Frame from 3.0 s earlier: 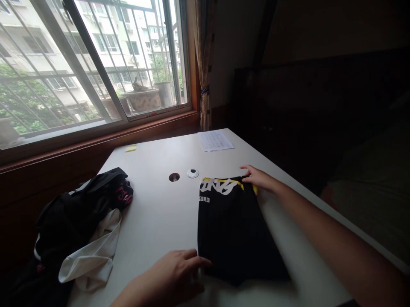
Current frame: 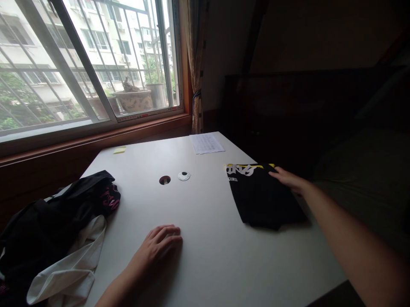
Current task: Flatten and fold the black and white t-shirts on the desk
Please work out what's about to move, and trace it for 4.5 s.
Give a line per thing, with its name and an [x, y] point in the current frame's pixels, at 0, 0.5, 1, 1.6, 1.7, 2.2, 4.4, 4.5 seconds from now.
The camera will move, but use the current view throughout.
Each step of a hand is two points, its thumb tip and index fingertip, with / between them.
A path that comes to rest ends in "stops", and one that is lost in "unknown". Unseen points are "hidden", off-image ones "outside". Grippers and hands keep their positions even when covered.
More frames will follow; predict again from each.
folded black t-shirt with white and yellow print: [264, 195] [270, 196] [273, 196] stops
black Nike t-shirt: [53, 220] [53, 220] [53, 220] [53, 220] [53, 220] [53, 220] [176, 226] [182, 231]
left hand: [172, 245]/[182, 241] [172, 245]/[182, 240] [172, 246]/[182, 240] [172, 246]/[182, 240] [172, 246]/[182, 240] [173, 246]/[182, 240] [204, 281]/[214, 259] [161, 226]/[166, 215]
right hand: [268, 173]/[267, 171] [288, 198]/[283, 183] [276, 182]/[278, 177] [246, 186]/[243, 186] [245, 186]/[241, 186] [245, 191]/[242, 189] [215, 226]/[207, 210] [215, 222]/[208, 212]

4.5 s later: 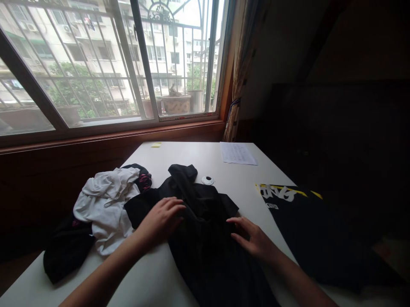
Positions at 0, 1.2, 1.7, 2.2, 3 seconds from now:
black Nike t-shirt: [199, 230] [185, 233] [194, 231] [202, 230] [226, 242]
right hand: [233, 236]/[227, 223] [253, 211]/[247, 205] [184, 231]/[174, 222] [191, 222]/[182, 212] [243, 239]/[221, 238]

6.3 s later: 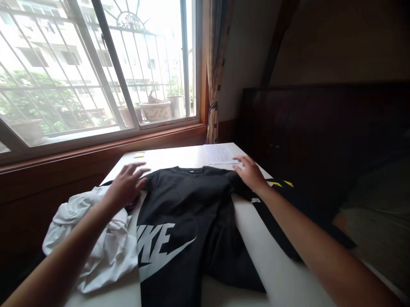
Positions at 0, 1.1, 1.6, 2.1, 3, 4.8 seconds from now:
black Nike t-shirt: [191, 226] [199, 230] [204, 237] [196, 228] [204, 227] [210, 247]
right hand: [235, 165]/[234, 161] [263, 243]/[258, 236] [280, 271]/[272, 262] [251, 306]/[237, 303] [303, 265]/[294, 257] outside

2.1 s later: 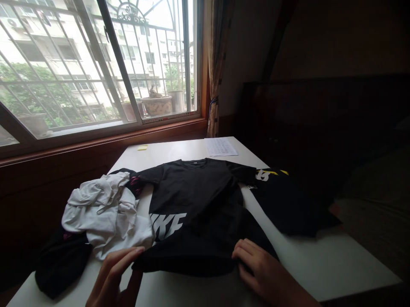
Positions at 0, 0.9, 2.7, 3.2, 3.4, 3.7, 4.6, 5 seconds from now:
black Nike t-shirt: [197, 215] [205, 214] [210, 231] [211, 232] [209, 233] [207, 230] stops
white t-shirt: [106, 213] [106, 213] [106, 213] [106, 213] [106, 213] [106, 213] [101, 207] [105, 203]
black garment with pink print: [63, 258] [63, 258] [63, 258] [63, 258] [63, 258] [63, 258] [52, 247] [63, 239]
right hand: [245, 266]/[233, 263] [289, 228]/[283, 223] [317, 263]/[316, 272] [326, 285]/[331, 296] [304, 282]/[303, 290] [255, 239]/[250, 239] [213, 231]/[204, 219] [215, 198]/[210, 195]

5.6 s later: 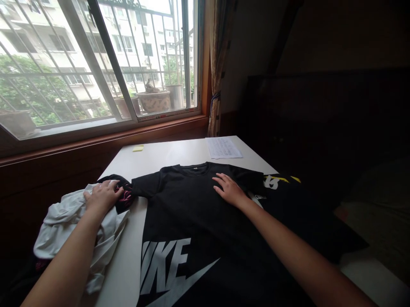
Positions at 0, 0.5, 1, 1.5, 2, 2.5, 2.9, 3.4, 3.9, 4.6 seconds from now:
white t-shirt: [80, 232] [74, 229] [72, 227] [84, 223] stops
black garment with pink print: [29, 275] [24, 269] [15, 276] [45, 256] stops
left hand: [124, 187]/[118, 181] [120, 185]/[115, 181] [120, 183]/[118, 177] [152, 180]/[149, 175] [147, 179]/[142, 179] unknown
right hand: [216, 187]/[213, 179] [216, 192]/[213, 184] [227, 179]/[225, 175] [210, 176]/[209, 170] unknown

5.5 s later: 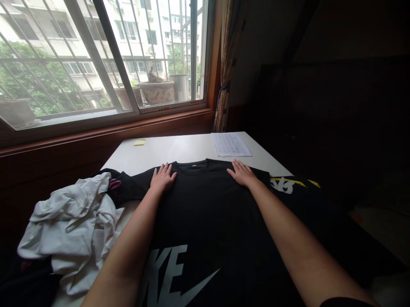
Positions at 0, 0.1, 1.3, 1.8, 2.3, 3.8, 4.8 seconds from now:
left hand: [177, 173]/[172, 165] [174, 173]/[169, 166] [165, 181]/[162, 172] [160, 180]/[158, 171] [143, 237]/[147, 211] [140, 253]/[135, 232] outside

